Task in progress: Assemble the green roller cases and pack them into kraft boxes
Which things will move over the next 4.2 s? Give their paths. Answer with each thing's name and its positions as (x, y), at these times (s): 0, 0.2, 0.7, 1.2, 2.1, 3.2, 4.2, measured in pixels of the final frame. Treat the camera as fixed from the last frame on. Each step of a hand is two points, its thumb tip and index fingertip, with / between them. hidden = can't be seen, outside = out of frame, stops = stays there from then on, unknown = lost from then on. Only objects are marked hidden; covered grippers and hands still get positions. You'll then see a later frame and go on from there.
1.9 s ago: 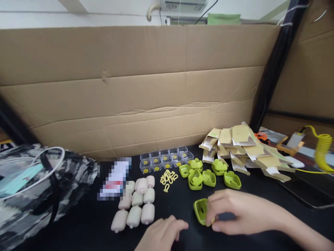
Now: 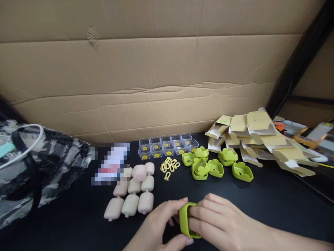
green roller case: (188, 220) (188, 221) (186, 214) (188, 217) (190, 219) (192, 208) (191, 209)
left hand: (186, 241)/(188, 204) (187, 244)/(189, 205) (183, 231)/(186, 200) (183, 232)/(191, 198) (184, 235)/(197, 203) (188, 234)/(186, 196) (191, 218)/(192, 195)
right hand: (202, 230)/(189, 227) (202, 232)/(187, 229) (191, 215)/(188, 198) (191, 221)/(189, 202) (191, 219)/(193, 205) (190, 203)/(195, 201) (188, 205)/(194, 201)

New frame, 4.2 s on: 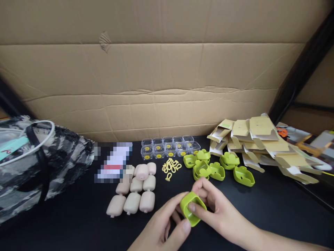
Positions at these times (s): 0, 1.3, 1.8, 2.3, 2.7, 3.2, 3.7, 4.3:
green roller case: (193, 208) (221, 199) (232, 183) (228, 185) stops
green roller case: (201, 170) (201, 170) (201, 170) (199, 168) (183, 221) (185, 228) (179, 213) (178, 193)
yellow plastic loop: hidden (209, 190) (222, 182) stops
yellow plastic loop: (169, 177) (169, 177) (169, 177) (169, 177) (169, 177) hidden hidden (194, 182)
right hand: (189, 205)/(195, 201) (227, 190)/(210, 186) (235, 177)/(225, 170) (204, 175)/(204, 179) (192, 196)/(183, 190) (172, 191)/(169, 190) (195, 205)/(184, 203) (203, 186)/(191, 184)

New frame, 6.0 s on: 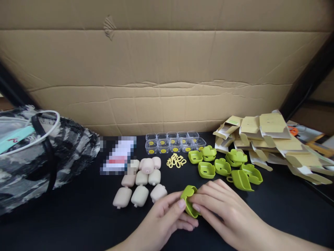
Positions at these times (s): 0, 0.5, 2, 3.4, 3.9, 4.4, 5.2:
green roller case: (190, 201) (188, 201) (192, 205) (191, 223) (231, 190) (234, 203) (234, 203)
green roller case: (207, 170) (207, 170) (207, 170) (207, 170) (207, 170) (206, 170) (185, 208)
left hand: (188, 201)/(195, 196) (190, 203)/(196, 195) (194, 212)/(194, 194) (200, 227)/(195, 210) (198, 235)/(194, 198) unknown
right hand: (198, 205)/(190, 208) (201, 205)/(192, 210) (206, 214)/(193, 211) (199, 234)/(192, 210) (233, 178)/(225, 183) (205, 176)/(206, 176) (195, 181)/(188, 180)

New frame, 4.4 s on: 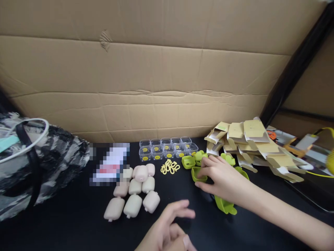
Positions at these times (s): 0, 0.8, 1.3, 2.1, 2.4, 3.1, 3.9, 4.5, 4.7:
green roller case: (198, 175) (180, 210) (189, 223) (189, 226) (187, 215) (184, 207) (186, 213) (184, 222) (184, 220)
yellow plastic loop: hidden hidden hidden (173, 166) (191, 188) (189, 199) (187, 212) (184, 219) (183, 218)
right hand: (199, 181)/(200, 182) (188, 187)/(182, 186) (178, 175)/(179, 176) (186, 172)/(179, 174) (201, 196)/(194, 193) (204, 227)/(185, 212) (201, 229)/(186, 221) (208, 208)/(194, 201) (207, 207)/(193, 199)

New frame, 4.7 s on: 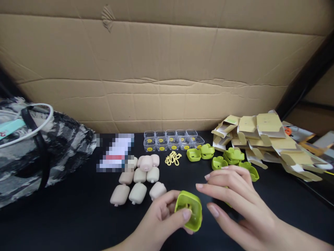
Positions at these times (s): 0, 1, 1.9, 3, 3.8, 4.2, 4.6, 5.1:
green roller case: (189, 211) (194, 227) (210, 176) stops
green roller case: (207, 150) (207, 150) (205, 151) (196, 219) (192, 202) (193, 205) (193, 207) (189, 211)
yellow plastic loop: (188, 208) (202, 215) (211, 176) stops
yellow plastic loop: hidden hidden hidden hidden (201, 195) (193, 202) (191, 205) (189, 209)
left hand: (195, 210)/(195, 207) (193, 212)/(193, 194) (192, 215)/(195, 208) (195, 215)/(199, 205) (188, 198)/(196, 193) (194, 208)/(199, 192) (195, 207)/(201, 192) (196, 214)/(195, 203)
right hand: (214, 199)/(200, 191) (207, 207)/(199, 203) (209, 147)/(209, 148) (173, 156)/(173, 151) (205, 198)/(197, 193) (201, 204)/(198, 207) (202, 210)/(196, 209) (224, 216)/(214, 216)

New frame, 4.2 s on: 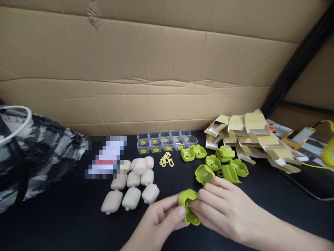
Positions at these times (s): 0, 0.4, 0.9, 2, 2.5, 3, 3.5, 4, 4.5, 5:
green roller case: (189, 206) (188, 209) (184, 214) (182, 222) (186, 215) (191, 212) (187, 169) stops
green roller case: (188, 155) (188, 155) (188, 155) (188, 155) (188, 155) (188, 155) (188, 155) (184, 155) (170, 184) (173, 219)
yellow plastic loop: (189, 203) (187, 206) (184, 210) (183, 216) hidden hidden hidden hidden hidden hidden
left hand: (190, 209)/(194, 193) (190, 208)/(196, 192) (191, 215)/(190, 203) (192, 216)/(192, 213) unknown
right hand: (196, 204)/(194, 207) (197, 211)/(192, 209) (218, 215)/(209, 215) (218, 229)/(208, 223) (201, 227)/(182, 218) (196, 215)/(182, 195) (184, 171)/(186, 161) (179, 151)/(183, 147) (183, 177)/(186, 180) (201, 205)/(188, 208)

